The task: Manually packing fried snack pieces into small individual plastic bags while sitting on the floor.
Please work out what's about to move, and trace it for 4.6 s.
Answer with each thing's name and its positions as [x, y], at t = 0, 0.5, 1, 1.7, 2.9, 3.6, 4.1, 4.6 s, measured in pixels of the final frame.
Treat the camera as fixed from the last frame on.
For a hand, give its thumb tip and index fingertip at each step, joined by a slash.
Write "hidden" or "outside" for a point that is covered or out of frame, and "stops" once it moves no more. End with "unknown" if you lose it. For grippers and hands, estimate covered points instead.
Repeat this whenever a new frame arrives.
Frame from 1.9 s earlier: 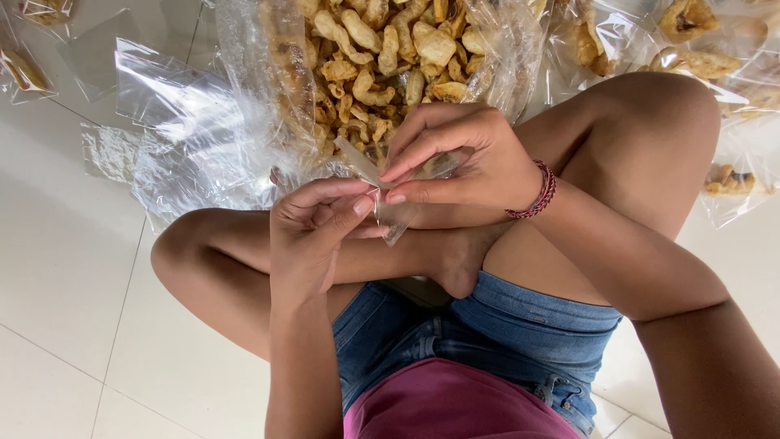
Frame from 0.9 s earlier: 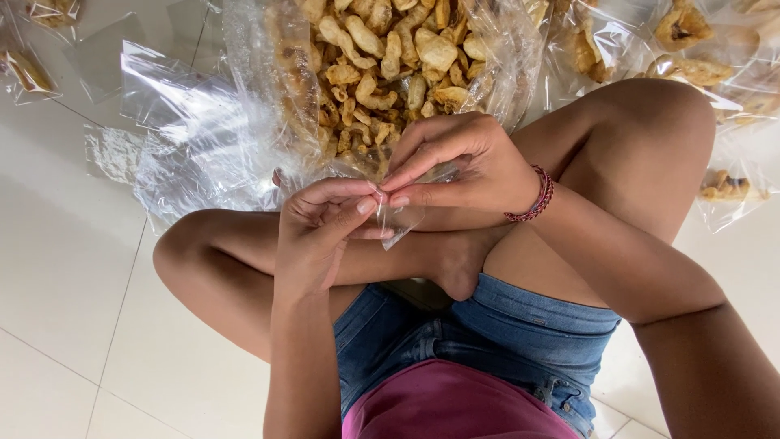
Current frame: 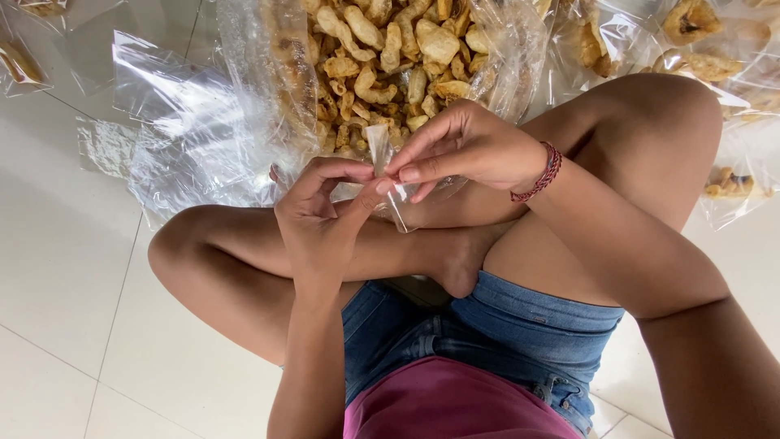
small clear plastic bag: [390, 180] [392, 179] [391, 176] [374, 187] [355, 152] [371, 152] [364, 150] [358, 164]
left hand: [385, 178]/[368, 172] [387, 178]/[377, 171] [391, 181]/[379, 165] [383, 193]/[374, 177] [375, 166]/[369, 163] [415, 170]/[411, 165] [421, 230]/[430, 229] [298, 151]/[313, 97]
right hand: [407, 177]/[390, 171] [406, 175]/[388, 168] [394, 180]/[384, 165] [385, 195]/[381, 174] [384, 169]/[366, 165] [414, 150]/[368, 128] [399, 152]/[371, 119] [378, 186]/[354, 169]

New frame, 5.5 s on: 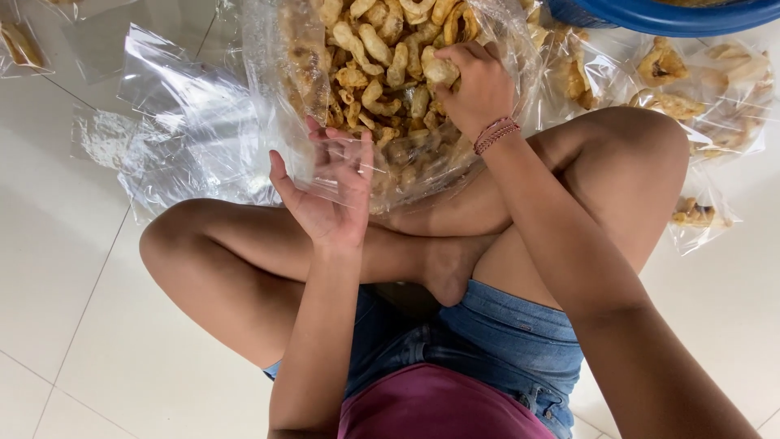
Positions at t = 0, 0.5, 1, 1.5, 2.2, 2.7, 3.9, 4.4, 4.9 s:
small clear plastic bag: [334, 168] [298, 157] [334, 159] [325, 168] [279, 162] [314, 156] [325, 153] [328, 157] [339, 146]
pale wide fried snack piece: [439, 68] [383, 140] [348, 157] [313, 168] [262, 163] [290, 153] [278, 147] [288, 161] [303, 166]
curved golden fried snack piece: [455, 103] [455, 103] [455, 103] [428, 79] [365, 130] [352, 132] [344, 135] [337, 134] [329, 129]
left hand: [274, 154]/[308, 124] [243, 149]/[273, 121] [288, 138]/[315, 112] [279, 158]/[300, 136] [227, 156]/[249, 129] [272, 146]/[281, 111] [305, 163]/[309, 149] [273, 149]/[296, 145] [305, 164]/[318, 158]
right hand: [440, 81]/[434, 60] [416, 140]/[409, 101] [364, 170]/[369, 154] [427, 88]/[411, 62] [394, 138]/[401, 108] [369, 173]/[372, 160] [370, 190]/[372, 185] [379, 180]/[377, 178] [373, 168]/[370, 155]

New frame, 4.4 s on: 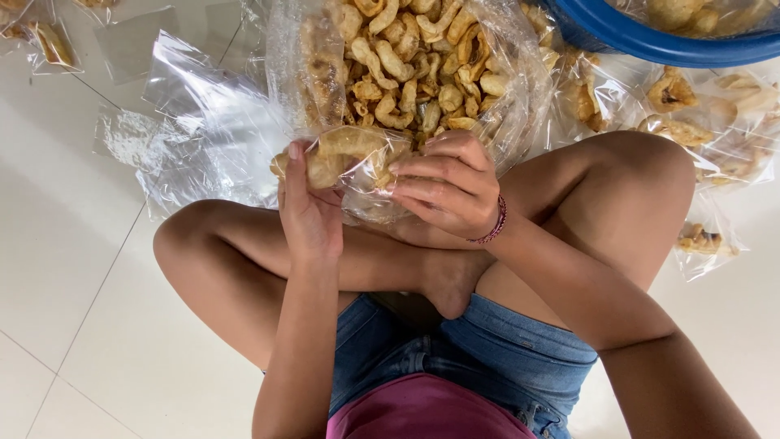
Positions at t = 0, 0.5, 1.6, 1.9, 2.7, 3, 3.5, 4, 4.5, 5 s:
small clear plastic bag: [344, 166] [354, 155] [367, 139] [445, 54] outside outside stops
pale wide fried snack piece: [305, 167] [317, 172] [331, 168] [410, 71] outside outside stops
curved golden fried snack piece: [353, 144] [344, 138] [349, 143] [433, 35] outside outside stops
small clear plastic bag: hidden hidden hidden hidden hidden hidden hidden [254, 134] [247, 136] [217, 159]
left hand: [291, 155]/[312, 152] [319, 171]/[331, 165] [347, 142]/[357, 149] [349, 152]/[343, 119] [200, 121]/[193, 112] [269, 137]/[221, 107] [282, 146]/[247, 109] [266, 121]/[234, 92] [230, 102]/[229, 103] [190, 121]/[181, 125]
right hand: [391, 190]/[390, 188] [386, 179]/[384, 165] [397, 160]/[412, 75] [482, 68]/[495, 63] outside outside [500, 41]/[498, 48] [506, 33]/[508, 45] [512, 26]/[512, 37] [509, 34]/[511, 39]

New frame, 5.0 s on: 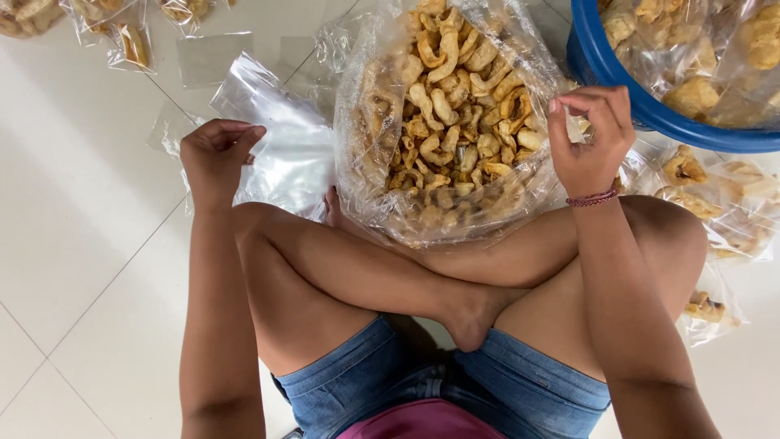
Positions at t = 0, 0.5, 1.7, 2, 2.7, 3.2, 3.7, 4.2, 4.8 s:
small clear plastic bag: [278, 165] [361, 224] [354, 217] [379, 163] [320, 173] [397, 154] [412, 155] [415, 156] [424, 154]
left hand: [262, 129]/[253, 131] [375, 216]/[358, 214] [303, 166]/[311, 167] [220, 152]/[231, 150] [293, 163]/[290, 156] [432, 184]/[432, 178] [441, 185]/[442, 180] [446, 191]/[435, 184] [455, 191]/[444, 184]
right hand: [557, 97]/[558, 101] [396, 202]/[389, 182] [376, 164]/[373, 161] [417, 120]/[416, 119] [353, 178]/[347, 163] [433, 193]/[435, 176] [455, 193]/[450, 178] [446, 196]/[446, 188] [453, 195]/[448, 186]

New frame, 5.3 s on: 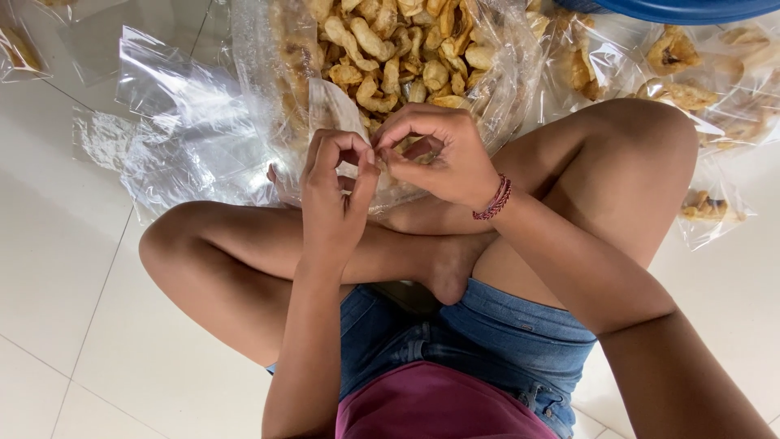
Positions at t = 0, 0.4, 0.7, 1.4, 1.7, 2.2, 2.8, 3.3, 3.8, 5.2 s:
small clear plastic bag: [341, 124] [343, 128] [340, 136] [335, 127] [335, 122] [369, 113] [380, 98] [345, 146] [345, 149] [379, 113]
left hand: [361, 151]/[362, 155] [352, 150]/[357, 152] [360, 162]/[355, 151] [374, 156]/[362, 145] [385, 160]/[362, 143] [370, 158]/[366, 140] [365, 164]/[356, 155] [370, 171]/[357, 168] [364, 164]/[357, 159] [362, 154]/[356, 149]
right hand: [384, 156]/[377, 146] [372, 164]/[368, 148] [373, 163]/[371, 152] [383, 143]/[378, 147] [381, 145]/[374, 147] [378, 162]/[368, 151] [374, 169]/[374, 146] [368, 199]/[366, 161] [375, 182]/[373, 148] [377, 171]/[373, 157]

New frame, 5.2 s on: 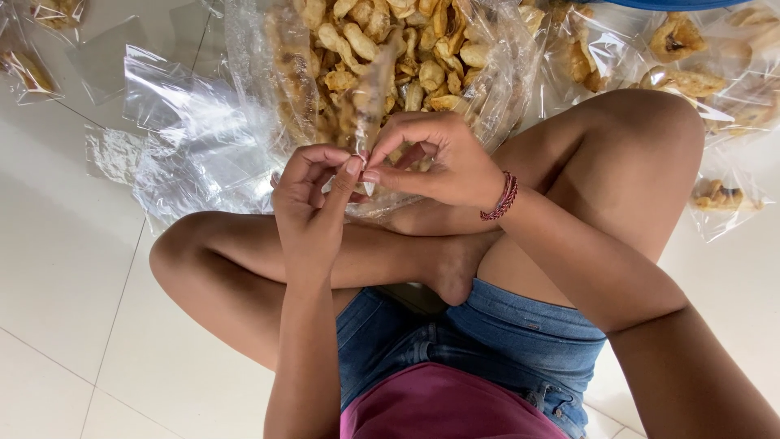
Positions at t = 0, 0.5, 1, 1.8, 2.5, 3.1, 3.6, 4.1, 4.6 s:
small clear plastic bag: [370, 119] [372, 111] [342, 110] [377, 108] [347, 139] [346, 164] [347, 155] [328, 146] [327, 148]
left hand: [355, 161]/[350, 156] [359, 173]/[355, 167] [362, 166]/[364, 162] [357, 168]/[356, 170] [350, 160]/[343, 136] [323, 155]/[334, 192] [376, 153]/[347, 187] [375, 149]/[346, 187] [369, 149]/[340, 190]
right hand: [371, 177]/[366, 164] [367, 177]/[369, 162] [368, 181]/[373, 156] [369, 175]/[372, 153] [367, 173]/[367, 162] [361, 192]/[360, 174] [356, 204]/[374, 166] [362, 196]/[368, 151] [365, 189]/[373, 158]

